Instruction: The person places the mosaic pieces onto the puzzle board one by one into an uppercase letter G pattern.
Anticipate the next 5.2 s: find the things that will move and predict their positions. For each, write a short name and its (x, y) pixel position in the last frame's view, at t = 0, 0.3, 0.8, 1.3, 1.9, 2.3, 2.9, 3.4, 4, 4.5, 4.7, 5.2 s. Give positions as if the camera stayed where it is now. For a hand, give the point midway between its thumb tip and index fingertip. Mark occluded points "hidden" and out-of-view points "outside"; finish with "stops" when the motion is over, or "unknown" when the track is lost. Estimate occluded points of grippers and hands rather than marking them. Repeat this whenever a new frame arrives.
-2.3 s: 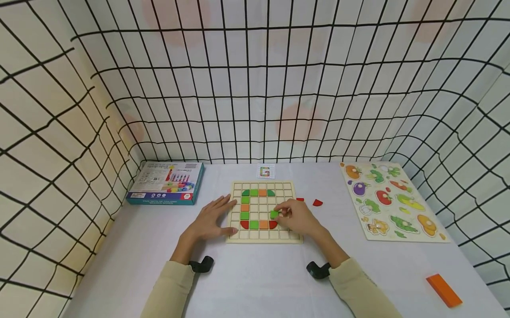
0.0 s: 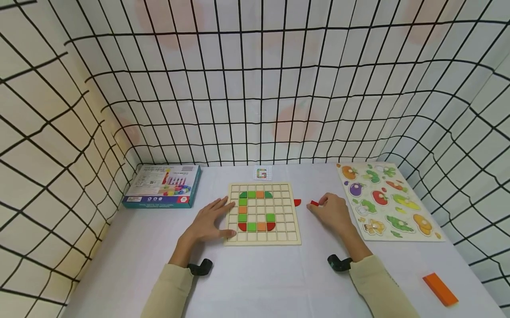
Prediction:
red quarter-circle mosaic tile: (314, 203) (313, 203) (313, 203) (300, 201) (279, 205) (272, 206) stops
right hand: (317, 205) (316, 203) (316, 203) (303, 202) (282, 205) (275, 207) (272, 209) (273, 208) (290, 202) (300, 202) (302, 201) (308, 203)

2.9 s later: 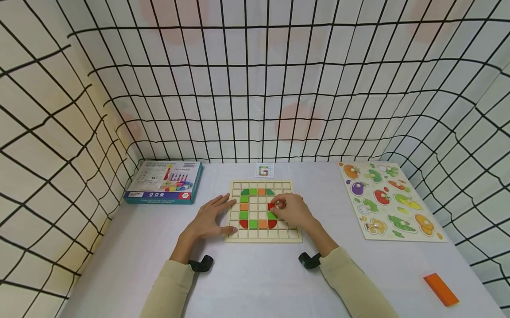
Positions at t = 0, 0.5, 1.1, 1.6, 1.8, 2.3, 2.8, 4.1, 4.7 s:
red quarter-circle mosaic tile: (299, 201) (299, 201) (299, 201) (299, 200) (300, 201) (305, 203) (306, 203) (286, 201) (269, 204)
right hand: (274, 207) (275, 206) (291, 200) (302, 200) (304, 200) (310, 202) (309, 204) (291, 201) (274, 203)

